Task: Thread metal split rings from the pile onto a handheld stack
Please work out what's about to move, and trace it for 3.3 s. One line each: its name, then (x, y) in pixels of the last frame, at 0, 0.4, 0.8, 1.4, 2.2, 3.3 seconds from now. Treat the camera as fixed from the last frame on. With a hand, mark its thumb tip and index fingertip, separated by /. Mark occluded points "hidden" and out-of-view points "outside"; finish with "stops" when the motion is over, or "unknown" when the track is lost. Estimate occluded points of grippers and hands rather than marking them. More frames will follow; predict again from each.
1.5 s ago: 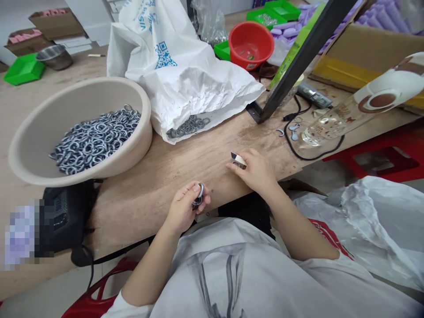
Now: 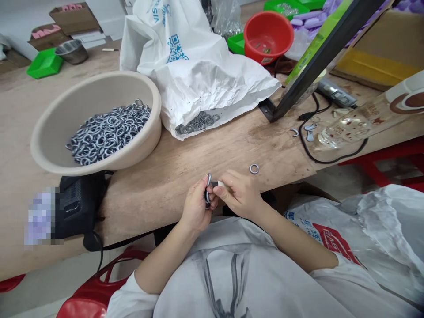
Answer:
small knife with cream handle: (218, 184) (216, 187) (263, 159) (254, 166) (229, 171) (221, 187)
handful of metal rings: (208, 193) (210, 195) (201, 191) (199, 194) (211, 196) (213, 194)
single metal ring: (254, 169) (254, 169) (253, 169) (241, 175) (215, 188) (217, 183)
left hand: (209, 174)/(208, 192) (213, 174)/(211, 194) (207, 176)/(209, 184) (204, 172)/(204, 183) (218, 181)/(215, 194) (219, 184)/(215, 197)
right hand: (212, 186)/(218, 190) (210, 190)/(219, 200) (251, 162)/(255, 161) (245, 171)/(249, 168) (213, 178)/(217, 176) (218, 184)/(232, 193)

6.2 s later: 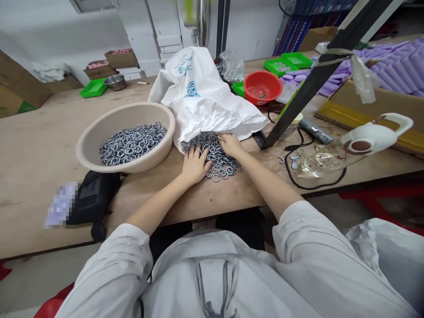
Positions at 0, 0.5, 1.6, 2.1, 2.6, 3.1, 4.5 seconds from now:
small knife with cream handle: (221, 137) (223, 164) (207, 188) (201, 198) (192, 181) (195, 189) (200, 176)
handful of metal rings: hidden hidden (199, 190) (199, 194) (181, 199) (188, 195) (176, 195)
left hand: (211, 162)/(208, 149) (201, 181)/(199, 179) (198, 189)/(200, 202) (197, 189)/(198, 203) (181, 196)/(187, 194) (187, 188)/(188, 202) (180, 188)/(184, 186)
right hand: (219, 140)/(216, 137) (222, 165)/(217, 161) (198, 190)/(199, 190) (200, 201)/(208, 209) (194, 181)/(195, 182) (184, 193)/(191, 191) (196, 180)/(199, 183)

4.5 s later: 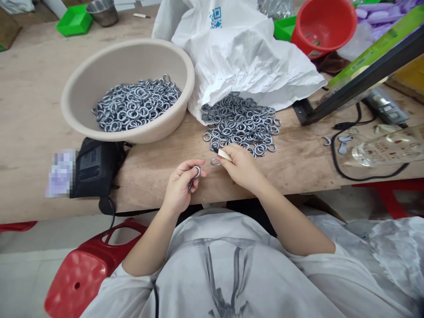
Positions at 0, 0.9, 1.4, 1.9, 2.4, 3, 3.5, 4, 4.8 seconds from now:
small knife with cream handle: (222, 154) (221, 179) (228, 155) (215, 146) (227, 156) (226, 162) (227, 155) (215, 141) (235, 165)
handful of metal rings: (195, 176) (215, 179) (224, 198) (189, 183) (200, 181) (214, 178) (224, 191) (192, 182) (219, 174)
left hand: (200, 167)/(203, 165) (220, 167)/(213, 184) (221, 181)/(213, 199) (193, 167)/(195, 173) (208, 166)/(210, 172) (220, 168)/(215, 183) (223, 178)/(217, 195) (199, 166)/(204, 170) (223, 165)/(219, 177)
right hand: (217, 158)/(219, 162) (220, 182)/(224, 188) (225, 156)/(231, 171) (214, 148)/(215, 145) (212, 160)/(219, 161) (222, 170)/(220, 176) (224, 156)/(231, 169) (211, 145)/(214, 149) (222, 171)/(219, 166)

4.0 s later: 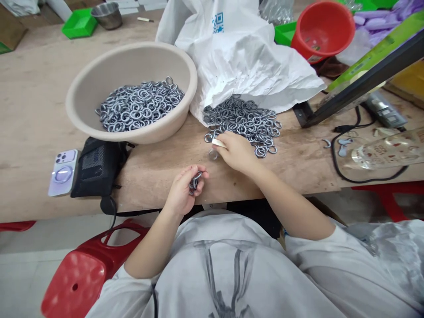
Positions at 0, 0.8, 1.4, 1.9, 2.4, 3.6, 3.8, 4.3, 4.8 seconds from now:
small knife with cream handle: (217, 142) (237, 166) (222, 179) (216, 175) (227, 172) (228, 154) (235, 156) (234, 165) (234, 162)
handful of metal rings: (195, 182) (221, 175) (218, 181) (190, 188) (212, 193) (201, 186) (196, 183) (213, 178) (219, 181)
left hand: (202, 167)/(206, 171) (226, 166)/(221, 178) (222, 166)/(216, 184) (197, 177)/(200, 185) (216, 172)/(220, 189) (209, 175)/(210, 170) (202, 171)/(204, 172) (224, 167)/(223, 177) (226, 168)/(220, 181)
right hand: (214, 147)/(216, 150) (224, 171)/(221, 167) (221, 184)/(228, 192) (210, 179)/(212, 170) (217, 178)/(220, 178) (228, 157)/(231, 155) (231, 158)/(233, 154) (225, 164)/(226, 171) (228, 169)/(223, 172)

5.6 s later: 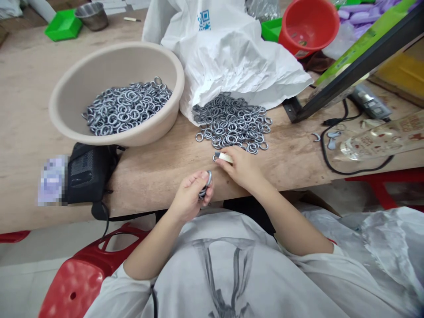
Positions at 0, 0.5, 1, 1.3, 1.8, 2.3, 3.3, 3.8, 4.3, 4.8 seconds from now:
small knife with cream handle: (223, 156) (218, 164) (221, 172) (227, 160) (217, 181) (226, 162) (228, 174) (217, 183) (235, 159) (229, 174)
left hand: (212, 174)/(210, 188) (209, 168)/(206, 175) (213, 170)/(211, 180) (214, 173)/(209, 186) (215, 178)/(211, 188) unknown
right hand: (218, 159)/(220, 157) (205, 168)/(213, 173) (207, 182)/(213, 172) (219, 164)/(223, 173) (213, 184)/(226, 191) (225, 162)/(232, 176) (218, 177)/(216, 173) (213, 186)/(223, 192) (233, 160)/(234, 161) (219, 174)/(219, 172)

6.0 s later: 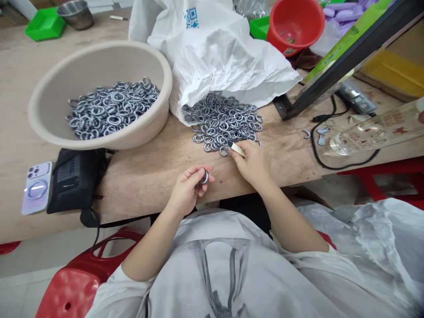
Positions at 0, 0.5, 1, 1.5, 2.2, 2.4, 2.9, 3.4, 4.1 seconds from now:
small knife with cream handle: (237, 148) (224, 170) (220, 172) (226, 158) (216, 174) (224, 167) (220, 163) (238, 158) (212, 180)
handful of metal rings: (203, 178) (212, 175) (208, 176) (215, 187) (208, 178) (207, 178) (214, 189) (203, 181) (207, 181)
left hand: (208, 168)/(211, 170) (211, 169)/(210, 179) (212, 171)/(208, 184) (216, 181)/(211, 195) (208, 170)/(208, 181) (207, 168)/(206, 184) (214, 176)/(211, 192) (209, 166)/(211, 172) (209, 166)/(206, 183)
right hand: (229, 150)/(230, 153) (214, 172)/(211, 168) (213, 177)/(216, 180) (220, 160)/(223, 162) (205, 180)/(206, 172) (214, 174)/(211, 173) (220, 167)/(226, 177) (225, 159)/(226, 166) (208, 186)/(219, 193)

